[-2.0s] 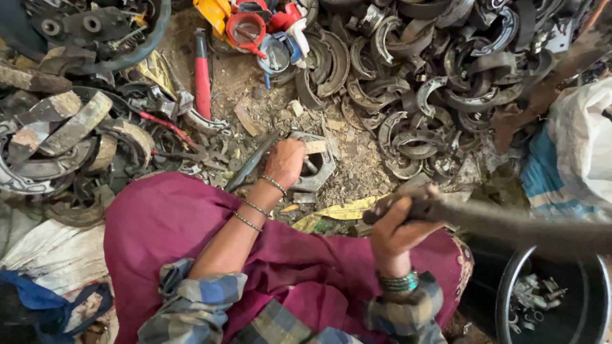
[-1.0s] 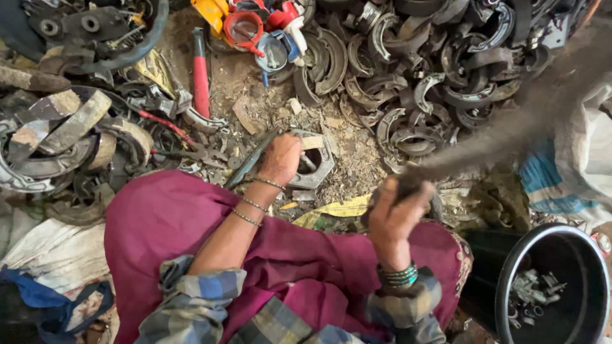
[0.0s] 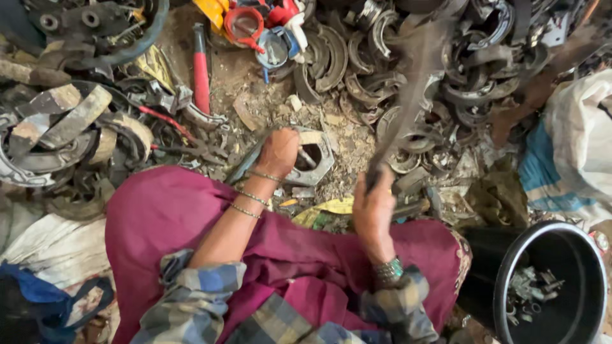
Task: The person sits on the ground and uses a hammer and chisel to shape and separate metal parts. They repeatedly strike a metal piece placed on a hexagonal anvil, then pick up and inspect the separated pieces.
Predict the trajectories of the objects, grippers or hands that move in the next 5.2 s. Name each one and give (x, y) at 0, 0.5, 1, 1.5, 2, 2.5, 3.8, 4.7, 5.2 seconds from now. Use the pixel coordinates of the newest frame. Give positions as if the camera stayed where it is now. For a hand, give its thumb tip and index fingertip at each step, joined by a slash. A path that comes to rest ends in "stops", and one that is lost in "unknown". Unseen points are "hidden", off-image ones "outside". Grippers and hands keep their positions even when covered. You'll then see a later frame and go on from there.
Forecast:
long curved machete blade: (406, 107) (386, 104) (363, 110) (373, 103) (372, 98) (362, 116) (343, 142) stops
brake shoe with tan lining: (306, 139) (308, 139) (307, 139) (308, 138) (308, 138) (309, 137) (319, 141) (317, 141) (316, 145)
left hand: (295, 145)/(293, 147) (295, 145)/(294, 148) (299, 145)/(294, 150) (295, 142)/(292, 145) (295, 143)/(294, 147) (292, 140)/(290, 142) (321, 147)/(316, 134) (322, 148)/(314, 143) (326, 148)/(315, 136)
right hand: (363, 186)/(375, 182) (351, 183)/(365, 173) (343, 183)/(354, 177) (349, 175)/(361, 172) (347, 174)/(361, 164) (344, 177)/(353, 172) (328, 195)/(338, 186) (338, 193)/(346, 185) (342, 191)/(351, 182)

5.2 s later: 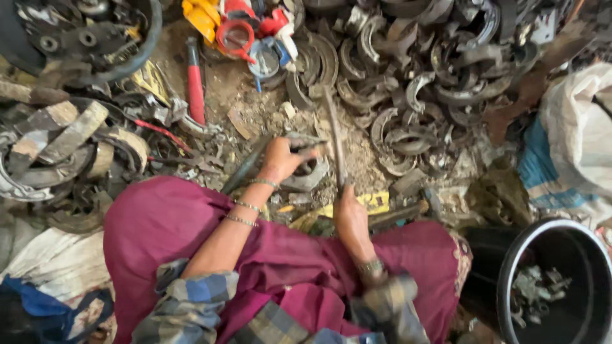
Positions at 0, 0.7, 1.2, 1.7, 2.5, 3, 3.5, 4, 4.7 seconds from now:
long curved machete blade: (337, 141) (473, 145) (439, 128) (446, 130) (331, 138) (335, 137) (338, 139) (342, 145) (425, 114)
left hand: (319, 150)/(308, 139) (315, 151)/(308, 151) (314, 156)/(309, 153) (314, 157)/(313, 154) (319, 154)/(317, 151) (317, 152)/(313, 153) (320, 153)/(314, 149) (313, 148)/(312, 145) (313, 148)/(308, 146)
right hand: (338, 192)/(347, 183) (381, 192)/(391, 187) (374, 195)/(387, 187) (374, 191)/(390, 181) (337, 190)/(344, 183) (345, 190)/(353, 182) (342, 191)/(350, 186) (341, 195)/(347, 191) (375, 184)/(384, 179)

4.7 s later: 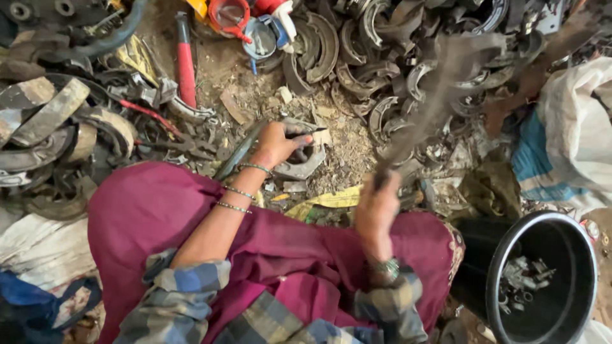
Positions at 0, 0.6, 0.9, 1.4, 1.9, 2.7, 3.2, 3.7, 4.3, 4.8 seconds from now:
long curved machete blade: (426, 115) (498, 164) (405, 140) (347, 136) (358, 133) (399, 142) (394, 142) (389, 134) (312, 135) (307, 137)
brake shoe with tan lining: (312, 135) (314, 141) (316, 138) (317, 141) (320, 144) (319, 139) (316, 139) (317, 135) (305, 133) (306, 132)
left hand: (310, 143)/(306, 141) (312, 145)/(309, 143) (318, 145)/(318, 140) (321, 145)/(317, 141) (325, 150)/(315, 142) (319, 145)/(317, 142) (317, 144)/(316, 142) (314, 140)/(314, 138) (302, 136)/(299, 130) (305, 138)/(298, 129)
right hand: (372, 182)/(381, 178) (392, 183)/(404, 179) (352, 196)/(368, 188) (335, 190)/(346, 180) (343, 185)/(361, 175) (355, 193)/(362, 187) (345, 186)/(350, 178) (351, 188)/(360, 188) (320, 192)/(326, 186) (314, 191)/(324, 186)

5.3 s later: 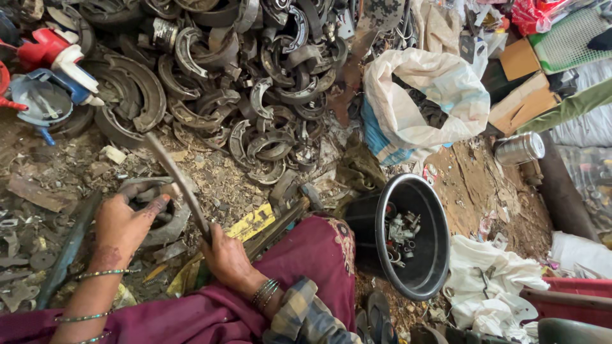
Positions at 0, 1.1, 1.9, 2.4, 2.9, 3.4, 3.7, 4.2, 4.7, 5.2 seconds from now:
long curved machete blade: (182, 187) (192, 181) (195, 178) (198, 178) (199, 179) (196, 183) (196, 177) (252, 160) (293, 164) (292, 169)
brake shoe with tan lining: (159, 193) (162, 189) (167, 185) (170, 185) (169, 184) (165, 183) (151, 192) (173, 189) (179, 193) (183, 196)
left hand: (166, 199)/(154, 191) (164, 193)/(158, 189) (164, 187)/(163, 202) (170, 186)/(167, 202) (171, 189)/(168, 192) (163, 189)/(164, 187) (167, 189)/(155, 185) (172, 194)/(173, 195) (185, 200)/(172, 197) (187, 200)/(174, 198)
right hand: (203, 240)/(211, 228) (204, 237)/(214, 228) (207, 234)/(216, 226) (207, 236)/(216, 226) (207, 235)/(217, 226) (210, 239)/(216, 220) (211, 236)/(219, 214) (237, 240)/(244, 223) (242, 237)/(257, 224) (237, 238)/(244, 222)

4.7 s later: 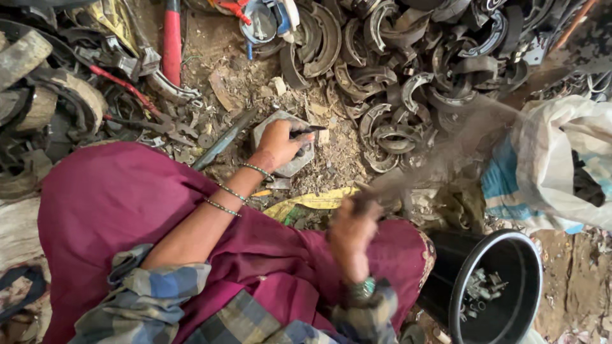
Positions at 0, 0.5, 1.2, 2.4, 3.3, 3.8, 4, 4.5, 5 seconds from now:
long curved machete blade: (430, 161) (425, 165) (350, 139) (475, 262) (434, 166) (437, 158) (337, 144) (321, 135) (331, 145)
brake shoe with tan lining: (312, 133) (313, 136) (312, 141) (309, 132) (310, 134) (306, 127) (306, 129) (280, 105) (286, 109)
left hand: (314, 141)/(303, 132) (315, 142)/(305, 134) (314, 138)/(305, 132) (309, 134)/(303, 131) (308, 132)/(306, 133) (303, 131)/(301, 129) (298, 124)/(294, 123) (285, 106)/(279, 108) (292, 112)/(282, 109)
right hand: (346, 198)/(363, 194) (341, 196)/(352, 186) (329, 195)/(341, 182) (366, 202)/(378, 195) (352, 196)/(360, 191) (354, 194)/(361, 190) (317, 187)/(327, 184) (306, 186)/(315, 179) (306, 184)/(314, 185)

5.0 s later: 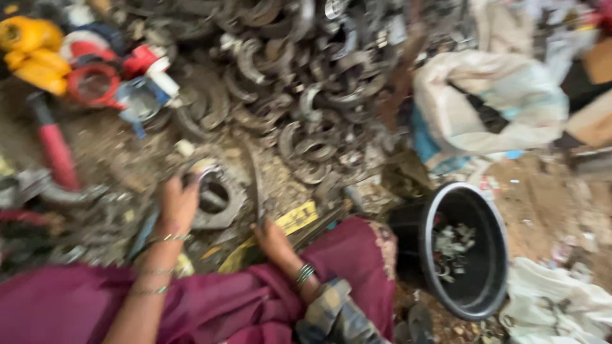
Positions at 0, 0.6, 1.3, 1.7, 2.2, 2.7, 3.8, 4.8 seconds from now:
long curved machete blade: (258, 182) (247, 182) (266, 169) (260, 171) (250, 183) (241, 189) (250, 195) (250, 195)
brake shoe with tan lining: (197, 171) (224, 192) (221, 193) (223, 191) (145, 147) outside stops
left hand: (199, 173)/(191, 174) (225, 214)/(215, 197) (225, 217)/(220, 212) (227, 213)/(221, 212) (153, 155)/(153, 152) (56, 163)/(49, 157) (165, 181)/(138, 163) (184, 187)/(173, 167)
right hand: (253, 227)/(263, 224) (247, 228)/(257, 224) (256, 224)/(265, 218) (257, 226)/(266, 223) (256, 226)/(265, 220) (248, 223)/(259, 217) (387, 156)/(389, 155) (323, 151)/(346, 135)

